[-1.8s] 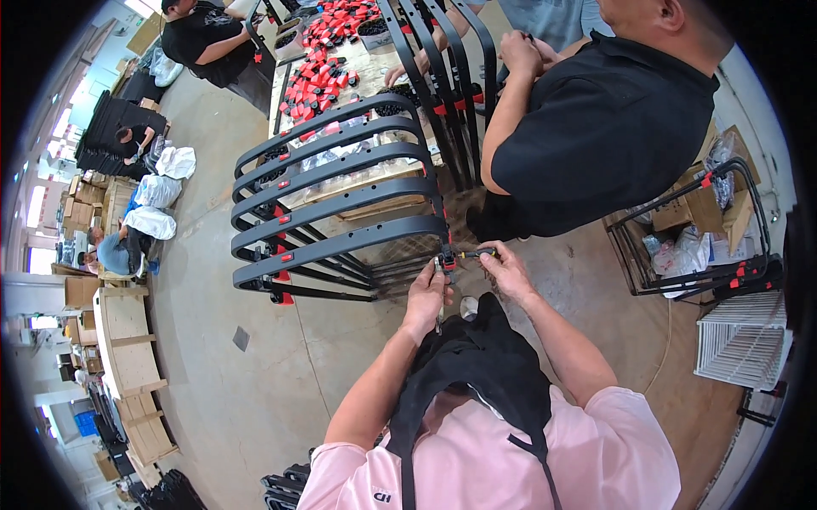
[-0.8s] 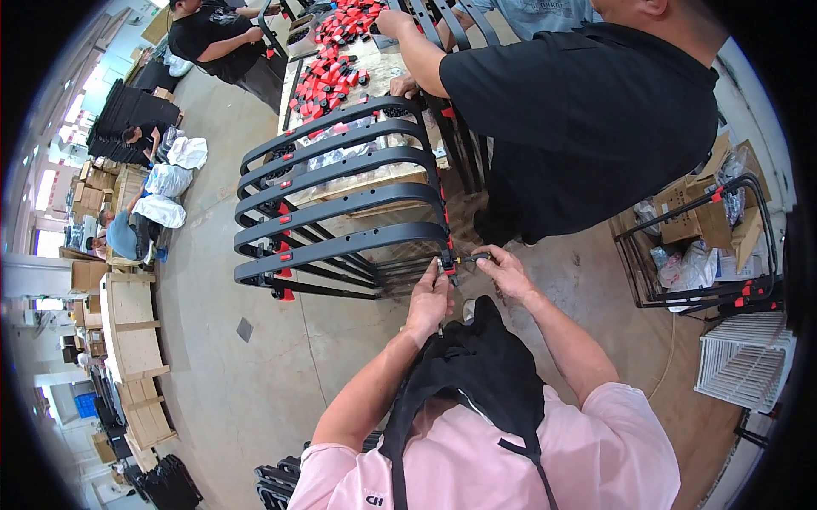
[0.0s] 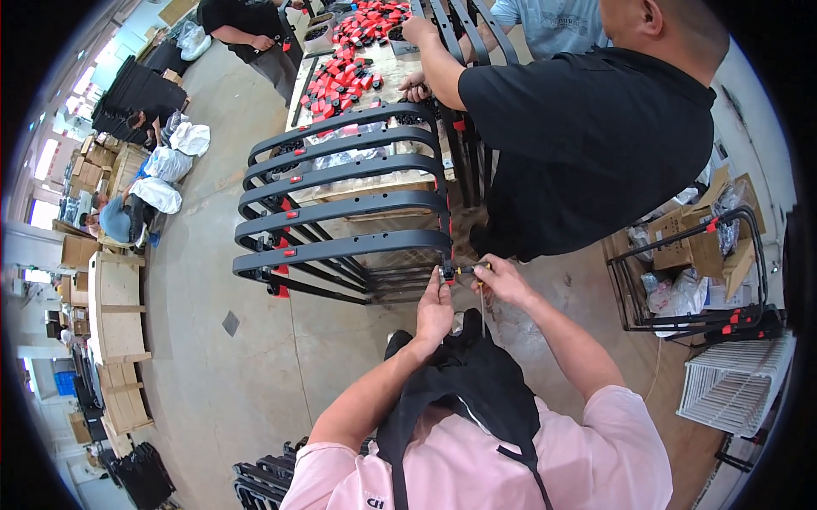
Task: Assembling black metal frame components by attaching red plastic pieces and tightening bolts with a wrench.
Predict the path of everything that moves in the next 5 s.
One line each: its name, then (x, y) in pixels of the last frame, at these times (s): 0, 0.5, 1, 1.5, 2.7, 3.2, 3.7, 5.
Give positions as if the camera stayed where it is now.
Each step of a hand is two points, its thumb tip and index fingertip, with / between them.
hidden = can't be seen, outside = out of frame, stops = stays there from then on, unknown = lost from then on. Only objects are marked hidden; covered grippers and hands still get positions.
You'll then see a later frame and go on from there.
silver wrench: (443, 283) (447, 298) (445, 293) (444, 321) (463, 308) (456, 295) (447, 318) (445, 291)
left hand: (442, 286)/(432, 266) (444, 283)/(433, 262) (448, 290)/(433, 263) (450, 286)/(448, 275) (460, 281)/(458, 276) (460, 296)/(435, 266) (453, 279)/(451, 275) (452, 295)/(434, 266)
right hand: (474, 269)/(476, 272) (477, 271)/(476, 278) (478, 261)/(476, 275) (479, 264)/(482, 270) (481, 264)/(485, 271) (480, 265)/(486, 272) (476, 266)/(484, 273) (478, 269)/(473, 291)

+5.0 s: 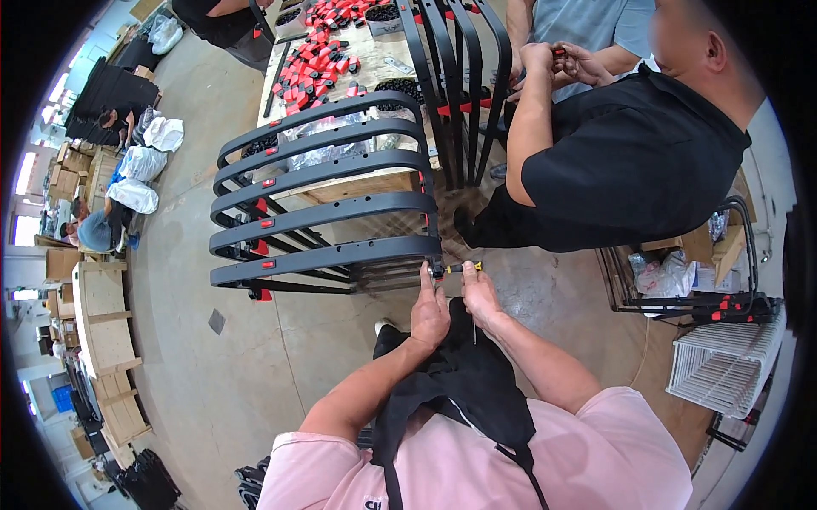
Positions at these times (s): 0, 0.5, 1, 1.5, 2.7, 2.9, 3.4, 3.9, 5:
silver wrench: (434, 288) (429, 286) (437, 306) (433, 291) (412, 287) (427, 301) (385, 319) (309, 236) (312, 243)
yellow and black screwdrivers: (470, 270) (465, 267) (467, 267) (467, 267) (466, 264) (477, 277) (394, 279) (367, 207) (364, 203)
left hand: (441, 292)/(421, 263) (435, 284)/(419, 258) (435, 286)/(418, 262) (439, 291)/(417, 266) (424, 281)/(426, 283) (446, 298)/(446, 300) (404, 306)/(402, 311) (337, 229)/(334, 227) (337, 234)/(335, 234)
right hand: (467, 263)/(462, 284) (464, 258)/(462, 271) (464, 259)/(464, 269) (466, 260)/(465, 275) (467, 256)/(463, 271) (478, 261)/(472, 274) (447, 290)/(451, 279) (435, 262)/(453, 258) (441, 283)/(450, 295)

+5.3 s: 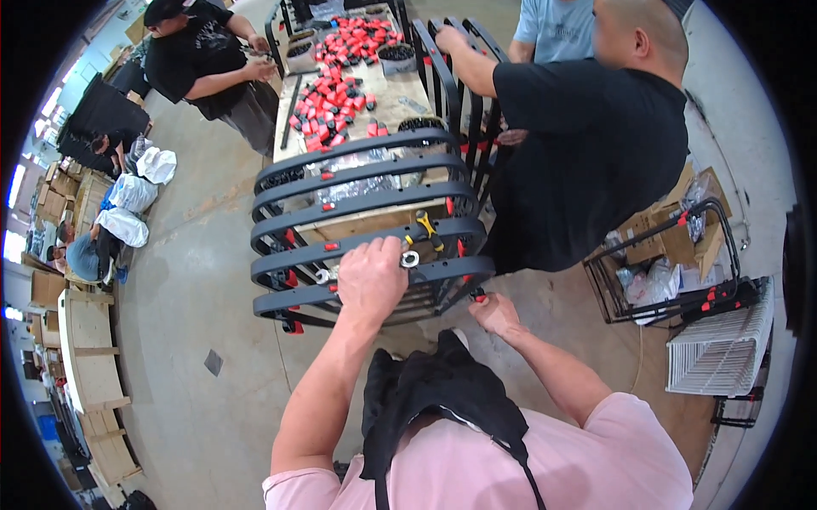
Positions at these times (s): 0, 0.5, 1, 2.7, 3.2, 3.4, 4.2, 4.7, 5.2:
silver wrench: (368, 268) (367, 270) (361, 275) (467, 334) (438, 326) (446, 327) (447, 332) (447, 332) (454, 327)
yellow and black screwdrivers: (423, 229) (421, 230) (414, 237) (498, 307) (523, 301) (524, 294) (495, 292) (490, 291) (488, 293)
left hand: (396, 256)/(392, 256) (401, 253)/(393, 257) (389, 262)/(386, 261) (490, 324)/(487, 328) (451, 319)/(438, 308) (452, 319)/(450, 308) (456, 308)/(450, 301) (455, 307)/(453, 301) (462, 307)/(456, 301)
right hand: (472, 308)/(480, 314) (464, 313)/(479, 290) (453, 318)/(469, 286) (499, 316)/(494, 286) (519, 305)/(526, 299) (515, 295)/(514, 294) (491, 298)/(488, 290) stops

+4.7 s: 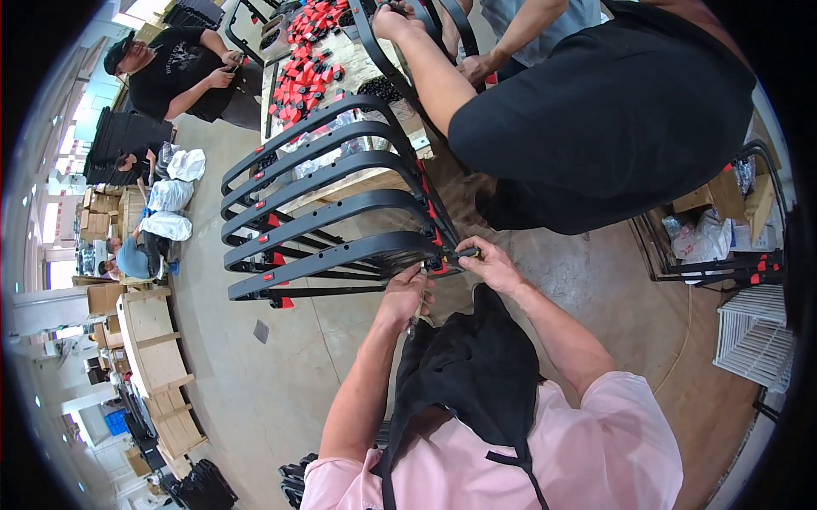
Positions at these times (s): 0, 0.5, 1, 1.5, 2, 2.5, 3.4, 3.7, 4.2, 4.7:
silver wrench: (417, 300) (425, 295) (426, 284) (427, 279) (390, 298) (412, 297) (374, 285) (403, 268) hidden hidden
yellow and black screwdrivers: (467, 254) (466, 255) (467, 255) (465, 253) (469, 254) (467, 290) (372, 297) (397, 275) (358, 193) (323, 117)
left hand: (423, 274)/(427, 265) (429, 274)/(430, 266) (432, 276)/(426, 261) (433, 274)/(427, 260) (386, 285)/(393, 282) (414, 286)/(415, 285) (377, 276)/(384, 279) (374, 283)/(384, 283) (343, 317)/(352, 316) (260, 308)/(288, 280)
right hand: (461, 262)/(459, 253) (461, 262)/(461, 251) (457, 256)/(467, 249) (458, 252)/(468, 248) (471, 261)/(473, 248) (478, 294)/(471, 280) (393, 305)/(403, 290) (409, 284)/(420, 286) (371, 209)/(371, 200) (367, 281)/(372, 268)

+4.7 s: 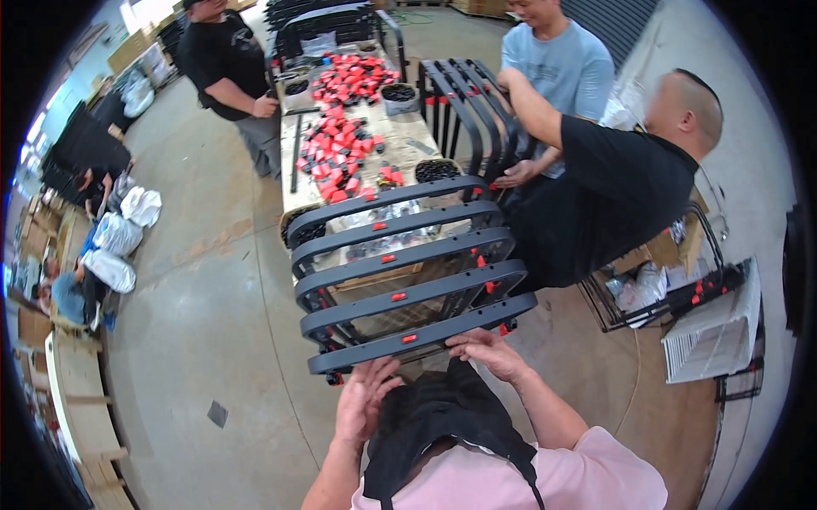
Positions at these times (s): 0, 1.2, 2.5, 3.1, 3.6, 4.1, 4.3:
black metal frame with red clips: (421, 337) (416, 303) (431, 296) (422, 277) (411, 277) (397, 279) (392, 274)
left hand: (360, 382)/(375, 351) (328, 308)/(342, 287) (346, 300)/(353, 281) (338, 282)/(344, 264) (311, 280)/(324, 256) (296, 285)/(309, 262) (294, 280)/(306, 258)
right hand: (468, 345)/(455, 336) (490, 276)/(473, 265) (509, 256)/(494, 243) (500, 242)/(483, 232) (503, 243)/(485, 227) (480, 252)/(466, 231) (474, 247)/(462, 226)

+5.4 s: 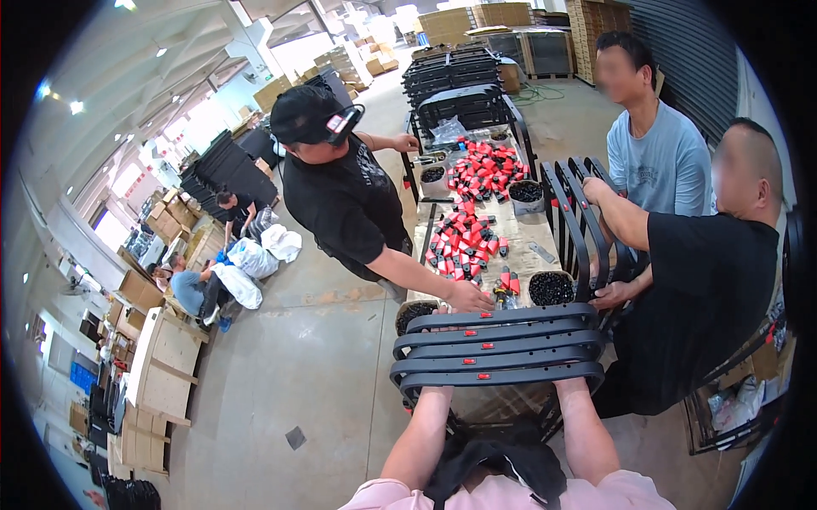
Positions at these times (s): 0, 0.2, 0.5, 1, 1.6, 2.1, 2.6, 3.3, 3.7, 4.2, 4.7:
black metal frame with red clips: (495, 376) (490, 374) (491, 377) (496, 410) (492, 451) (491, 453) (499, 454) (493, 467) (493, 470) (495, 468) (486, 485)
stack of black metal frames with red clips: (495, 340) (490, 338) (491, 342) (495, 372) (491, 412) (491, 412) (499, 416) (495, 430) (495, 433) (492, 428) (482, 448)
left hand: (422, 332)/(435, 309) (417, 331)/(430, 309) (417, 333)/(430, 312) (417, 358)/(429, 339) (407, 378)/(424, 382) (417, 379)/(433, 387) (424, 394)/(440, 392) (410, 401)/(427, 403) (412, 404)/(425, 411) (417, 411)/(432, 404) (413, 431)/(438, 406)
right hand: (568, 323)/(547, 313) (569, 322)/(548, 312) (569, 325)/(548, 314) (580, 363)/(563, 352) (588, 426)/(575, 416) (586, 413)/(572, 400) (596, 397)/(579, 380) (613, 384)/(606, 357) unknown

